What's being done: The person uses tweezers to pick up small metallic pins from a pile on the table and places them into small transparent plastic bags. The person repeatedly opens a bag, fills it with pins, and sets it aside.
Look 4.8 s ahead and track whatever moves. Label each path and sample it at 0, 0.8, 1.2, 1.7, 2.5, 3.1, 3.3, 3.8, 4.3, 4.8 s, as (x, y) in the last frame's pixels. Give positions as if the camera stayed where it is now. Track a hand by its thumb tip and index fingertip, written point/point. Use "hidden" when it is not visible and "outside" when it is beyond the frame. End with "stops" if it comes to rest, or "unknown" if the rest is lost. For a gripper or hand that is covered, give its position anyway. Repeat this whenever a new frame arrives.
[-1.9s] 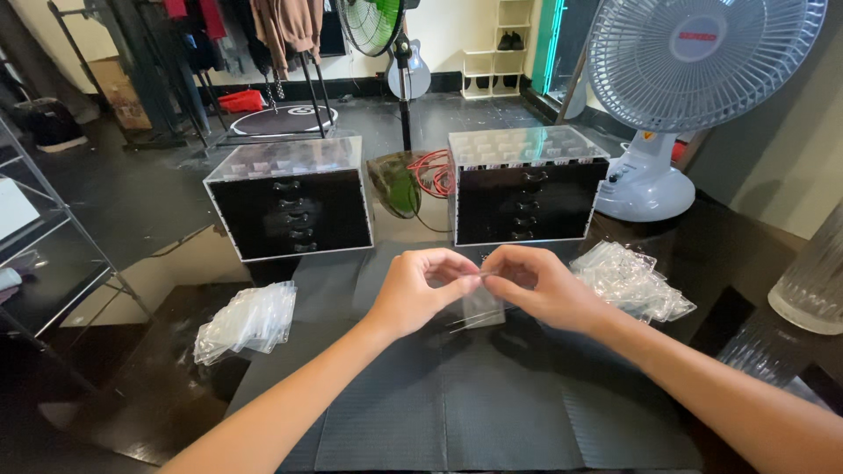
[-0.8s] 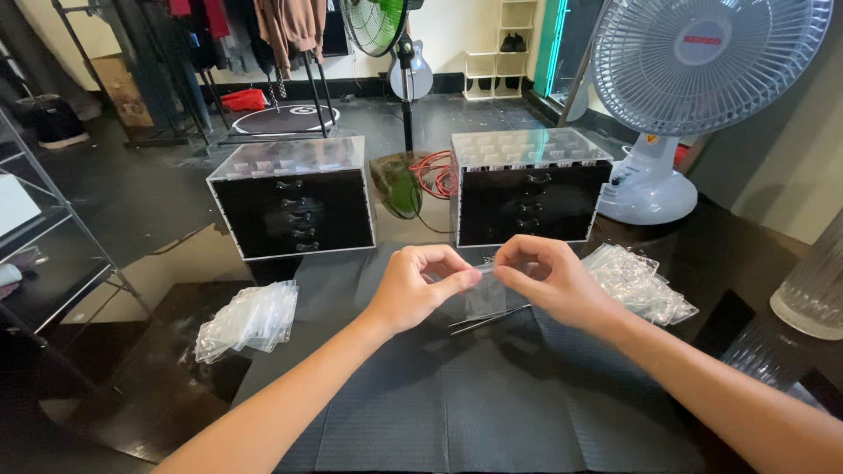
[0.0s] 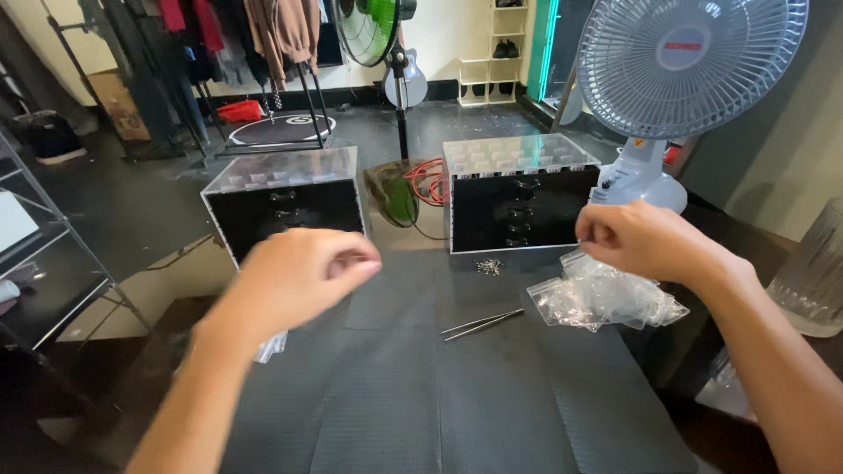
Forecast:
metal tweezers: (483, 324) (483, 324) (483, 324) (483, 324) (483, 324) (483, 324) (483, 324) (502, 287) (514, 264) (506, 255)
small clear plastic bag: hidden (230, 335) (230, 297) (462, 270) (464, 287) (461, 272) (446, 268) (423, 253) (431, 261) (438, 270)
left hand: (371, 270)/(375, 273) (236, 337)/(243, 323) (226, 298)/(237, 279) (466, 258)/(467, 246) (474, 285)/(456, 282) (475, 286)/(474, 249) (464, 277)/(460, 254) (439, 265)/(432, 239) (448, 273)/(444, 247) (449, 288)/(449, 257)
right hand: (591, 245)/(590, 249) (529, 291)/(532, 301) (513, 287)/(518, 293) (476, 265)/(474, 265) (477, 289)/(473, 292) (488, 268)/(487, 265) (487, 280)/(484, 279) (512, 269)/(514, 268) (523, 260)/(534, 259) (521, 251)/(522, 256)

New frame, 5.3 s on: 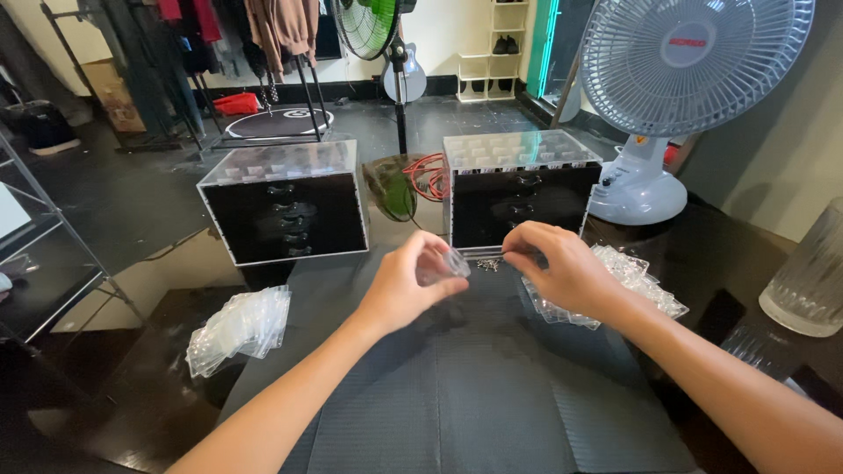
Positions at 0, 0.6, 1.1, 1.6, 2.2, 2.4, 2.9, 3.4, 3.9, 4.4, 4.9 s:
metal tweezers: (495, 253) (480, 337) stops
small clear plastic bag: (444, 265) (461, 282) (475, 291) (480, 292) (582, 261) (585, 272) hidden hidden hidden hidden hidden
small clear plastic bag: hidden hidden hidden hidden hidden hidden (217, 343) (380, 298) (465, 290) (465, 306) (452, 271)
left hand: (468, 283)/(447, 255) (461, 261)/(458, 259) (480, 279)/(478, 273) (476, 273)/(474, 269) (412, 218)/(421, 216) (319, 245)/(331, 239) (222, 348)/(220, 330) (377, 271)/(392, 275) (483, 276)/(479, 273) (484, 288)/(463, 279) (462, 287)/(461, 252)
right hand: (509, 260)/(509, 258) (487, 286)/(487, 282) (486, 278)/(482, 273) (488, 271)/(484, 268) (587, 242)/(585, 248) (602, 252)/(601, 259) (556, 261)/(554, 264) (500, 286)/(492, 291) (480, 278)/(480, 297) (483, 281)/(480, 290) (487, 275)/(483, 287)

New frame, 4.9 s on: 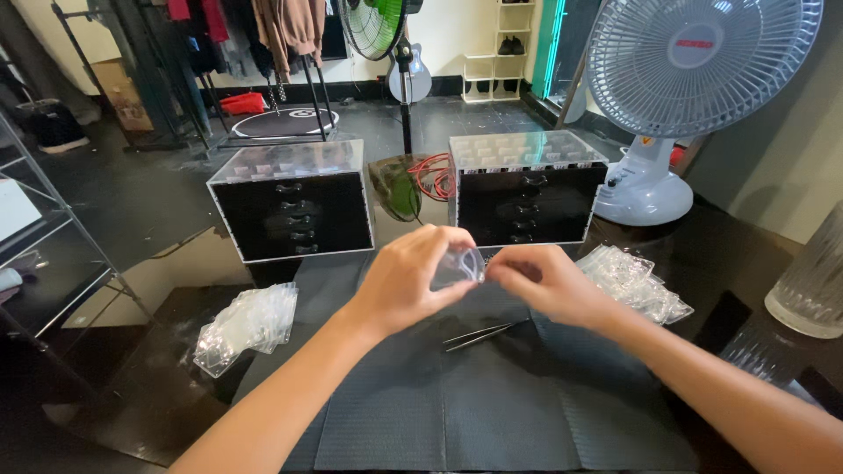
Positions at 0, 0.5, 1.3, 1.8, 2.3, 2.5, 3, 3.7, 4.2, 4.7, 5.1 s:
metal tweezers: (486, 334) (498, 301) (513, 260) (512, 258) (491, 263) (496, 248) (496, 270) (497, 251) (473, 338) stops
small clear plastic bag: (458, 269) (430, 252) (431, 257) (432, 260) (445, 274) (443, 270) (448, 272) (443, 266) (444, 284) (485, 286) (484, 299)
left hand: (468, 285)/(467, 250) (442, 267)/(437, 230) (443, 274)/(442, 238) (442, 279)/(443, 243) (463, 299)/(457, 254) (464, 292)/(453, 245) (466, 296)/(460, 248) (466, 289)/(454, 243) (453, 249)/(460, 248) (479, 268)/(475, 259) (484, 274)/(481, 276)
right hand: (493, 273)/(489, 284) (511, 278)/(509, 279) (529, 259)/(528, 261) (528, 256)/(528, 259) (508, 267)/(500, 267) (519, 252)/(510, 253) (510, 269)/(506, 273) (517, 259)/(514, 258) (481, 319)/(476, 318) (495, 270)/(490, 268) (493, 282)/(488, 278)

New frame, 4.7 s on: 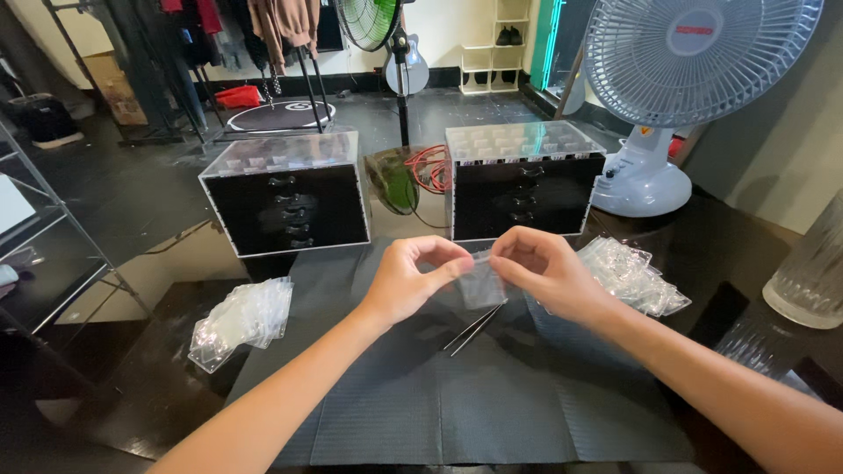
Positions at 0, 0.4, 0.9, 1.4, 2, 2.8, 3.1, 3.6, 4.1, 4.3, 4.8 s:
small clear plastic bag: (481, 280) (480, 294) (476, 284) (546, 264) hidden hidden hidden hidden hidden hidden hidden
small clear plastic bag: hidden hidden hidden hidden hidden (352, 284) (470, 265) (471, 279) (475, 283) (468, 281) (455, 270)
left hand: (475, 263)/(471, 254) (480, 269)/(477, 271) (471, 263)/(466, 265) (455, 256)/(457, 244) (218, 310)/(227, 306) (334, 273)/(339, 261) (457, 253)/(465, 242) (470, 267)/(471, 275) (490, 298)/(471, 283) (492, 301)/(469, 265) (475, 283)/(467, 253)
right hand: (491, 265)/(486, 262) (489, 277)/(485, 273) (494, 268)/(491, 263) (559, 244)/(552, 246) (579, 252)/(591, 259) (503, 274)/(494, 275) (498, 262)/(490, 270) (487, 279)/(486, 292) (493, 275)/(492, 280) (493, 278)/(492, 284) (488, 280)/(485, 280)

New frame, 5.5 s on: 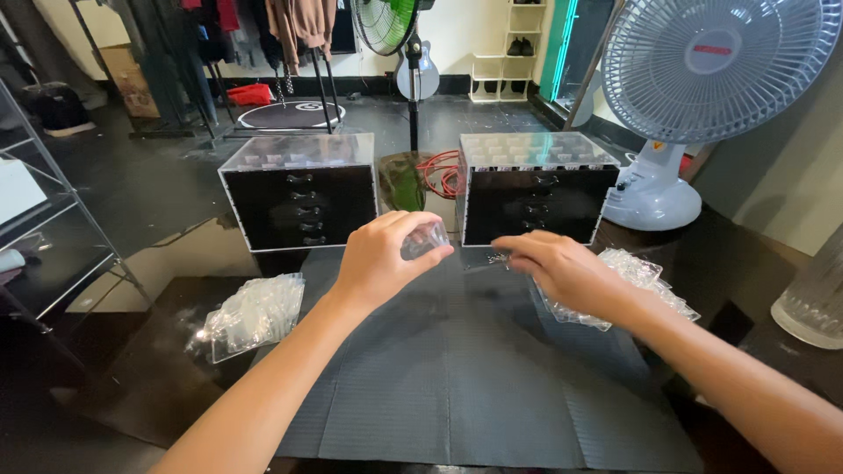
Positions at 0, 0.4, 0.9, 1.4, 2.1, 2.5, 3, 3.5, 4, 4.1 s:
metal tweezers: (493, 283) (494, 258) (491, 263) (496, 255) (488, 326) (490, 333) stops
small clear plastic bag: (425, 241) (427, 243) (427, 247) (440, 265) (428, 260) (480, 288) (489, 301) (496, 285) (599, 279) hidden
left hand: (446, 249)/(437, 225) (448, 252)/(440, 229) (448, 256)/(441, 234) (458, 282)/(452, 253) (441, 234)/(442, 234) (477, 275)/(478, 266) (486, 284)/(486, 278) (483, 266)/(483, 264) (442, 238)/(447, 231) (413, 235)/(415, 234)
right hand: (515, 265)/(505, 266) (509, 261)/(510, 259) (507, 264)/(503, 263) (515, 254)/(511, 256) (499, 327)/(490, 324) (498, 273)/(492, 266) (499, 284)/(496, 280) (511, 265)/(509, 266) (608, 261)/(608, 273) (613, 256)/(613, 268)

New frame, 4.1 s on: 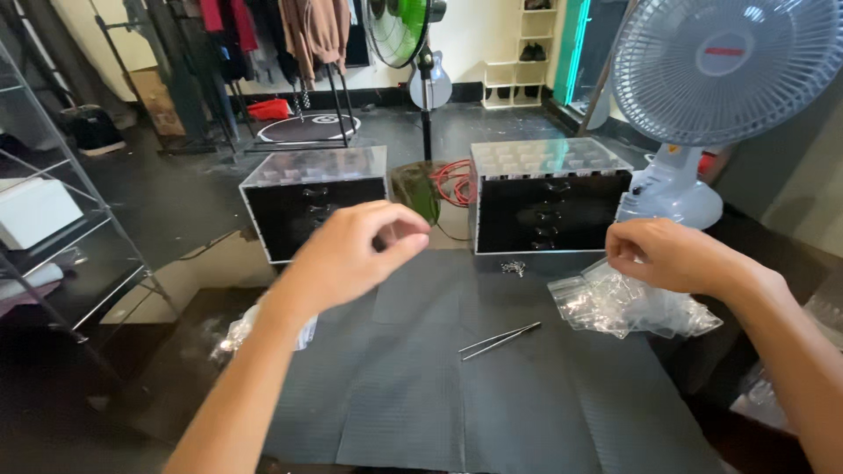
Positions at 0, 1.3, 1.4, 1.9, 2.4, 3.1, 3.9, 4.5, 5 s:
small clear plastic bag: hidden (258, 331) (257, 327) (319, 279) (498, 278) (495, 300) (499, 297) (495, 296) (461, 262)
left hand: (423, 242)/(425, 241) (249, 332)/(247, 330) (243, 330)/(243, 318) (306, 272)/(320, 271) (504, 263)/(509, 260) (508, 272)/(488, 282) (510, 320)/(515, 268) (509, 310)/(509, 277) (478, 274)/(472, 248)
right hand: (626, 259)/(626, 272) (566, 283)/(558, 288) (564, 284)/(561, 289) (541, 278)/(535, 285) (524, 275)/(517, 276) (512, 291)/(512, 299) (511, 293)/(521, 302) (513, 293)/(515, 297) (515, 338)/(513, 327)

